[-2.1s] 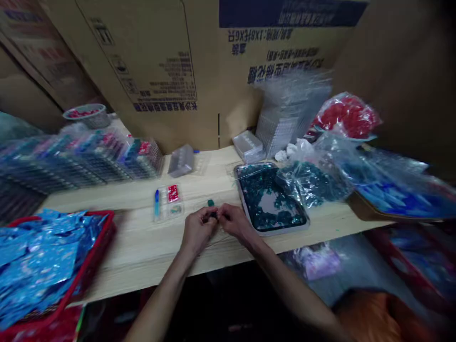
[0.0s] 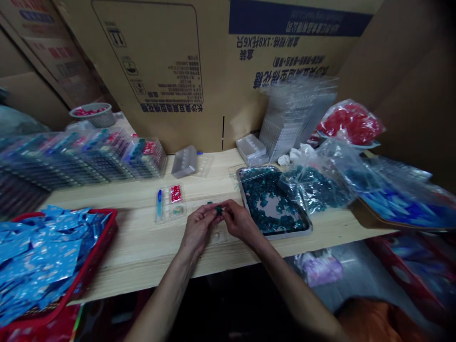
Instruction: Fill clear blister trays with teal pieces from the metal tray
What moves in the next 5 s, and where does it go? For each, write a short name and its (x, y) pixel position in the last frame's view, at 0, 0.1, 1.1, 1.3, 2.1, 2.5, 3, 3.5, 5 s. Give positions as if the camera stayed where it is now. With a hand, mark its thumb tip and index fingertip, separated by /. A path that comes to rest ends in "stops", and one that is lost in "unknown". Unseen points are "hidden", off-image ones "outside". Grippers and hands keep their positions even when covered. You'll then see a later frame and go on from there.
small teal piece: (219, 210) (218, 211) (217, 213) (219, 214) (216, 219) (207, 215) (214, 216) hidden (211, 213)
left hand: (220, 211)/(218, 206) (219, 210)/(217, 208) (220, 212)/(219, 208) (222, 217)/(221, 210) (218, 223)/(223, 212) (206, 216)/(204, 210) (212, 220)/(219, 221) (222, 211)/(220, 207) (213, 224)/(217, 223)
right hand: (225, 215)/(220, 210) (224, 215)/(221, 213) (222, 214)/(222, 214) (224, 216)/(221, 216) (222, 220)/(219, 220) (244, 205)/(239, 199) (260, 203)/(261, 201) (227, 221)/(219, 213) (266, 210)/(260, 203)

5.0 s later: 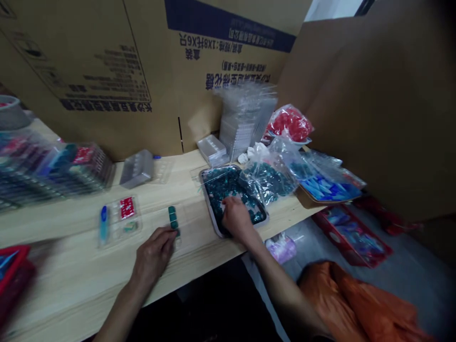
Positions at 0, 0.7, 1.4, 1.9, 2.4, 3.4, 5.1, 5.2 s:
clear blister tray with teal pieces: (179, 225) (179, 225) (179, 225) (179, 225) (179, 225) (179, 225) (118, 225) (118, 226)
small teal piece: (173, 218) (173, 218) (173, 218) (173, 218) (173, 218) (173, 218) (112, 219) (113, 220)
small teal piece: (174, 225) (174, 225) (174, 225) (174, 225) (174, 225) (174, 225) (115, 226) (116, 228)
small teal piece: hidden (191, 222) (176, 230) (172, 234) (174, 236) (169, 238) (109, 235) hidden
left hand: (173, 237)/(179, 235) (194, 222)/(192, 214) (176, 233)/(176, 222) (171, 232)/(173, 226) (173, 240)/(176, 227) (180, 256)/(183, 241) (99, 245)/(99, 231) (108, 237)/(102, 229)
right hand: (228, 211)/(222, 205) (196, 224)/(192, 220) (180, 228)/(181, 225) (179, 233)/(176, 232) (181, 232)/(179, 233) (193, 240)/(182, 240) (128, 218)/(126, 203) (130, 213)/(130, 199)

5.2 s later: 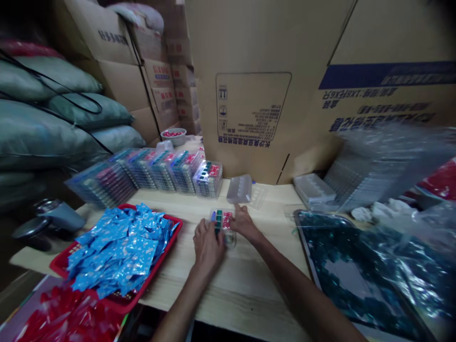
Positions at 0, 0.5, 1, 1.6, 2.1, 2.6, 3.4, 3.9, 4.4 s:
clear blister tray with teal pieces: (222, 225) (211, 202) (208, 168) (212, 166) stops
blister tray with blue pen and red pieces: (223, 228) (212, 205) (209, 171) (213, 168) stops
short stack of clear trays: (239, 189) (239, 189) (239, 189) (239, 189) (249, 187) (259, 186) (269, 192) stops
empty clear blister tray: hidden hidden hidden hidden hidden hidden (310, 215) (262, 241) (275, 261)
left hand: (220, 232)/(216, 223) (220, 216)/(210, 202) (218, 174)/(209, 163) (227, 175)/(217, 160) unknown
right hand: (232, 219)/(233, 207) (247, 221)/(245, 213) (245, 223)/(240, 215) (247, 225)/(240, 217) (247, 224)/(241, 215) (273, 205)/(273, 195) (307, 196)/(309, 186) (327, 247)/(320, 228) (344, 264)/(337, 257)

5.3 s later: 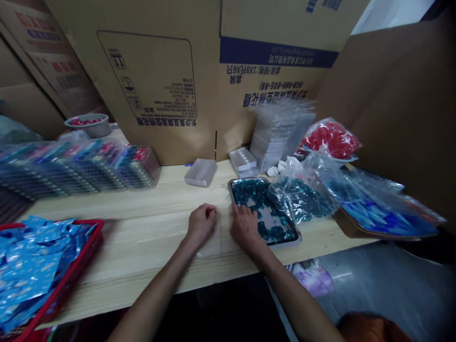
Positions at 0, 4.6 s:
bag of red pieces: (331, 139) (345, 151)
pale blue colander of candies: (336, 160) (335, 172)
left hand: (213, 212)/(216, 213) (317, 161)/(314, 160)
right hand: (239, 221)/(234, 207) (365, 176)/(356, 184)

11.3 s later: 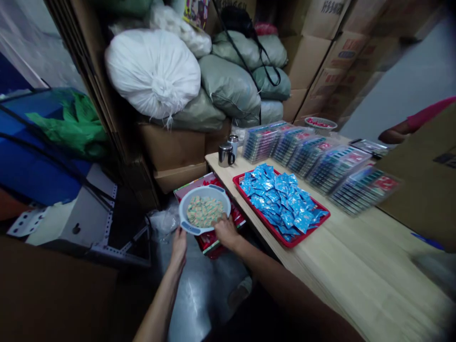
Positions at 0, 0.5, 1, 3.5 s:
pale blue colander of candies: (204, 209) (216, 204) stops
right hand: (218, 228)/(214, 226) (237, 252)/(228, 239) outside unknown

